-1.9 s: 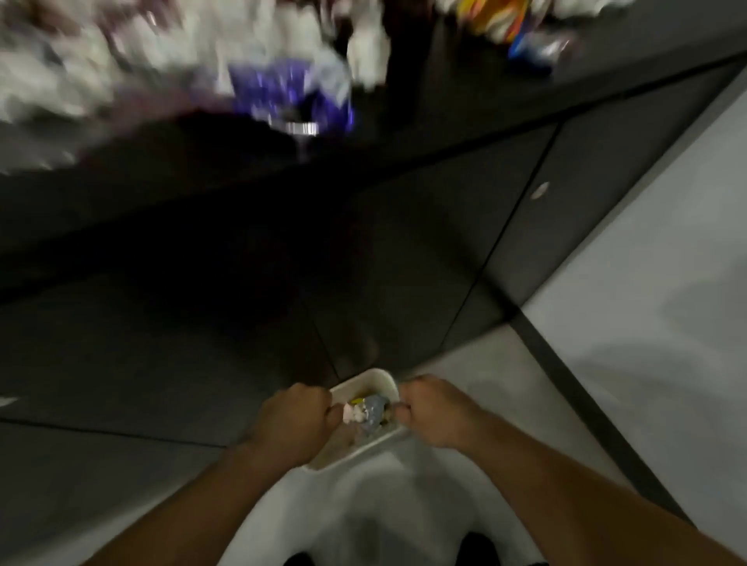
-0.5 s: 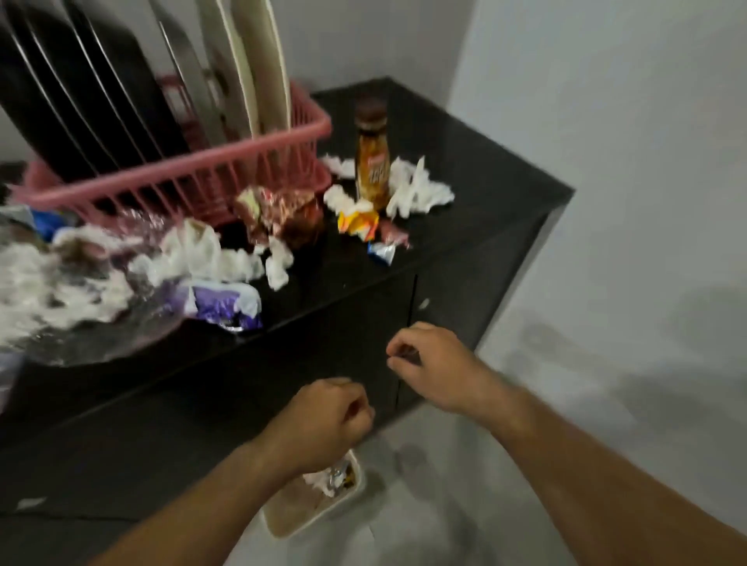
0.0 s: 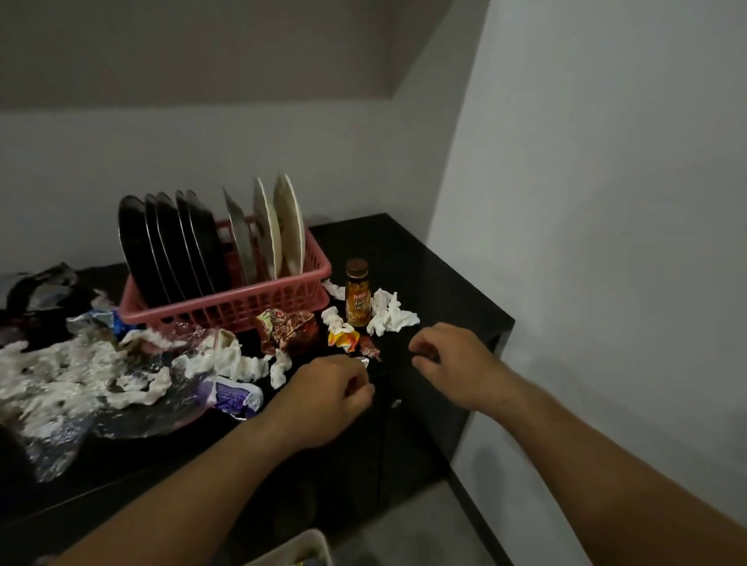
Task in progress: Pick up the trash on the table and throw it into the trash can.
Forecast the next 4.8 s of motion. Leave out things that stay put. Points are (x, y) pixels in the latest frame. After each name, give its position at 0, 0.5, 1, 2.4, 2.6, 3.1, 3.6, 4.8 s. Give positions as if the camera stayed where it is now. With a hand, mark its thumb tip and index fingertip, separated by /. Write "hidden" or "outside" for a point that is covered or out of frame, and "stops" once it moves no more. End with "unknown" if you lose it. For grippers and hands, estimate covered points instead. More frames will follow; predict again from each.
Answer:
crumpled white tissue: (394, 319) (394, 319) (393, 327) (453, 286) (439, 296) hidden hidden hidden
crumpled white tissue: (384, 301) (384, 301) (384, 301) (408, 298) hidden hidden hidden hidden
crumpled white tissue: (334, 288) (334, 288) (334, 288) (334, 288) (334, 288) (360, 300) (395, 290) (396, 293)
left hand: (374, 386)/(366, 394) (371, 295)/(374, 296) (381, 283)/(384, 282) (417, 306)/(416, 307) (403, 311)/(410, 312) (391, 314)/(391, 315) (405, 303)/(401, 306) (395, 304)/(390, 310)
right hand: (409, 359)/(404, 350) (412, 315)/(412, 305) (406, 325)/(402, 318) (448, 274)/(443, 272) (434, 282)/(421, 276) (364, 306)/(366, 300) (413, 290)/(409, 284) (401, 297)/(402, 288)

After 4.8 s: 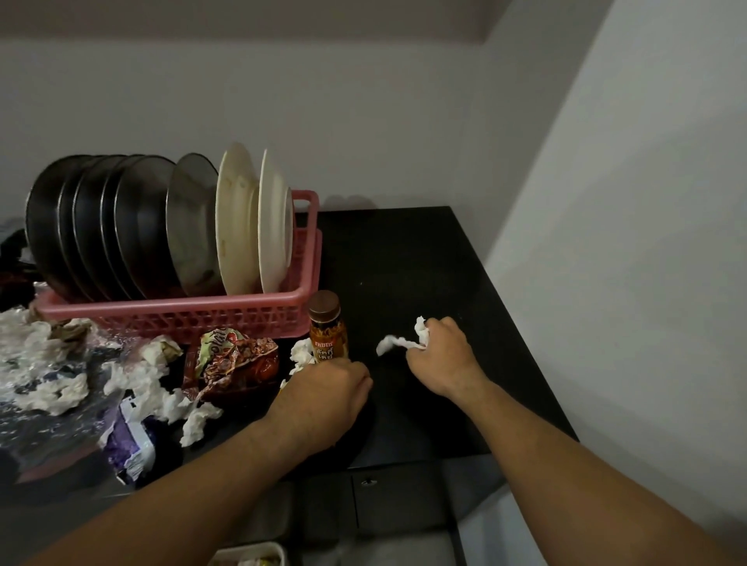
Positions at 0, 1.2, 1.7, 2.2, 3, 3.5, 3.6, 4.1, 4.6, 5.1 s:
crumpled white tissue: (405, 338) (258, 422) outside outside outside hidden hidden hidden hidden hidden
small red, blue and silver wrapper: (320, 429) (320, 429) (320, 429) (320, 429) (320, 429) (320, 429) (320, 429) (320, 429) (323, 426) (346, 407)
left hand: (375, 376)/(372, 376) (162, 431)/(177, 413) outside outside outside/(245, 562) outside outside (142, 543)/(148, 544) (242, 381)/(253, 377) (281, 388)/(294, 366)
right hand: (407, 349)/(414, 335) (262, 434)/(263, 423) (240, 541)/(236, 560) outside outside outside outside (241, 550)/(253, 508) (274, 454)/(313, 425) (322, 419)/(336, 408)

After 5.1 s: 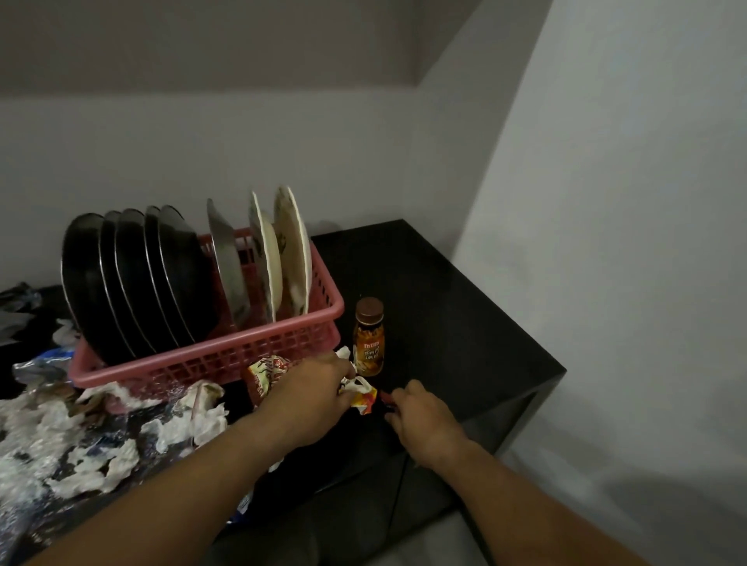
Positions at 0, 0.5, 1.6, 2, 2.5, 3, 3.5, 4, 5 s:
small red, blue and silver wrapper: (388, 400) (401, 391) hidden hidden hidden hidden hidden hidden hidden
small white tissue wad: (343, 354) (343, 354) (339, 351) (339, 351) (341, 356) (344, 361) (284, 411) outside outside
left hand: (358, 386)/(359, 367) (386, 418)/(380, 388) (351, 387)/(344, 367) (357, 379)/(353, 362) (345, 363)/(343, 352) (353, 362)/(338, 352) (292, 407)/(274, 422) outside outside
right hand: (385, 409)/(388, 399) (413, 396)/(406, 391) (415, 370)/(414, 372) (412, 368)/(422, 397) (435, 366)/(442, 392) (416, 345)/(423, 363) (348, 394)/(342, 429) (300, 563)/outside outside

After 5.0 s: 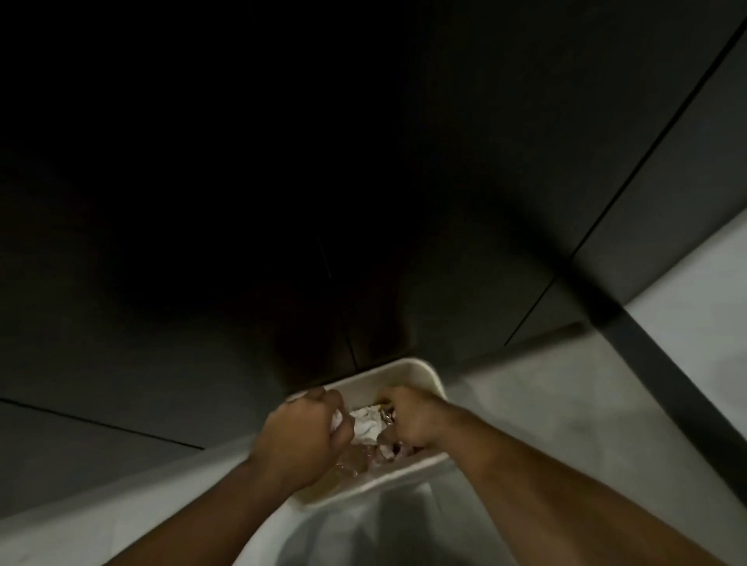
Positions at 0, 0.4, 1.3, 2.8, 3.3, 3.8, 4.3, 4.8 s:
left hand: (355, 413)/(341, 412) (393, 411)/(389, 382) unknown
right hand: (387, 443)/(379, 415) (432, 374)/(422, 366) unknown

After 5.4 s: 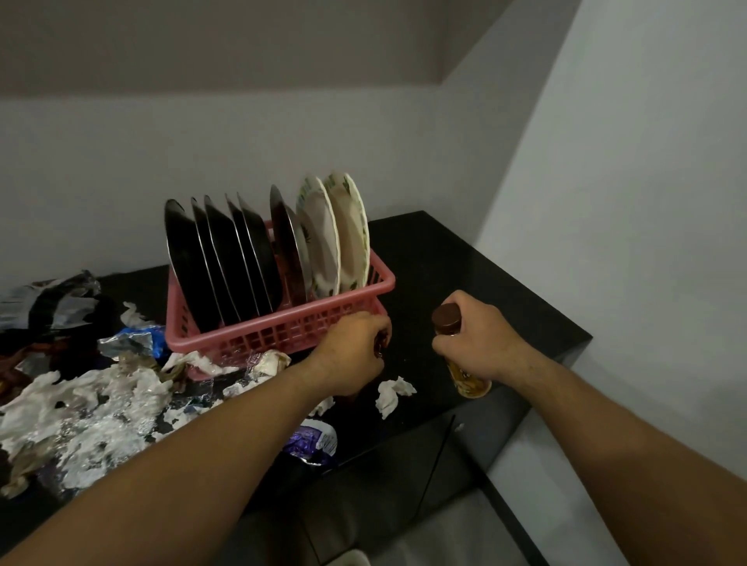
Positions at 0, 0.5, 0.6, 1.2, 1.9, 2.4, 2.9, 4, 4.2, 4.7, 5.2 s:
small coffee bottle with brown cap: (459, 352) (483, 378) (503, 383) (502, 498) outside outside outside outside outside outside hidden
crumpled red-brown snack wrapper: (381, 342) (393, 395) (395, 407) (412, 479) outside outside outside outside stops
small twisted white tissue: (393, 396) (412, 391) (414, 402) (431, 481) hidden hidden hidden hidden hidden hidden hidden
purple and white wrapper: (310, 442) (310, 442) (310, 442) (310, 442) (310, 442) (310, 442) (310, 442) (310, 442) (310, 442) (310, 442) (292, 435)
left hand: (379, 361)/(391, 342) (384, 416)/(418, 370) (396, 415)/(414, 382) (413, 488)/(422, 454) outside outside outside outside outside outside/(328, 549) (239, 434)/(249, 417)
right hand: (428, 344)/(433, 317) (443, 367)/(447, 340) (453, 372)/(457, 345) (436, 438)/(437, 399) outside outside outside (368, 563)/(362, 560) (377, 563)/(371, 555) (383, 550)/(377, 520) (290, 466)/(303, 408)

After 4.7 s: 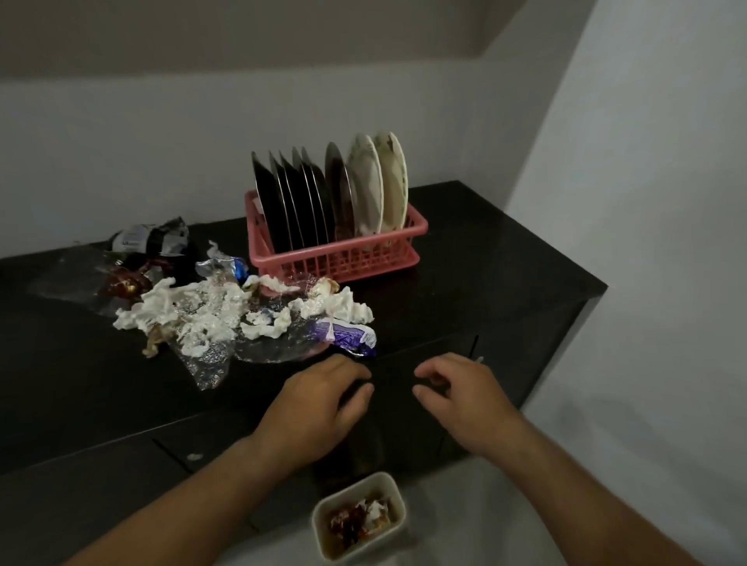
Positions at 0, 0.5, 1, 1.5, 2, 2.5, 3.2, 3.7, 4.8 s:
purple and white wrapper: (344, 336) (340, 333) (346, 290) (399, 263) (446, 281) (427, 272) (397, 278) (379, 281) (416, 273)
crumpled white tissue: (348, 308) (348, 308) (348, 308) (348, 308) (382, 314) (377, 245) hidden hidden hidden
crumpled white tissue: (310, 306) (310, 306) (310, 306) (310, 306) (310, 306) (310, 306) (328, 291) (358, 280) (399, 275)
brown-stained tissue wad: (324, 287) (324, 287) (324, 287) (324, 287) (324, 287) hidden hidden (328, 287) (353, 289)
left hand: (374, 389)/(374, 374) (311, 309)/(316, 302) (300, 291)/(309, 285) (337, 293)/(340, 282) (366, 309)/(377, 301) (382, 245)/(377, 253) (324, 278)/(320, 273) (337, 305)/(324, 297) (350, 276)/(347, 271)
right hand: (412, 387)/(407, 371) (341, 352)/(351, 313) (344, 297)/(353, 293) (395, 268)/(395, 266) (423, 281)/(431, 275) (397, 264)/(414, 277) (328, 299)/(333, 284) (368, 284)/(372, 283) (405, 279)/(405, 269)

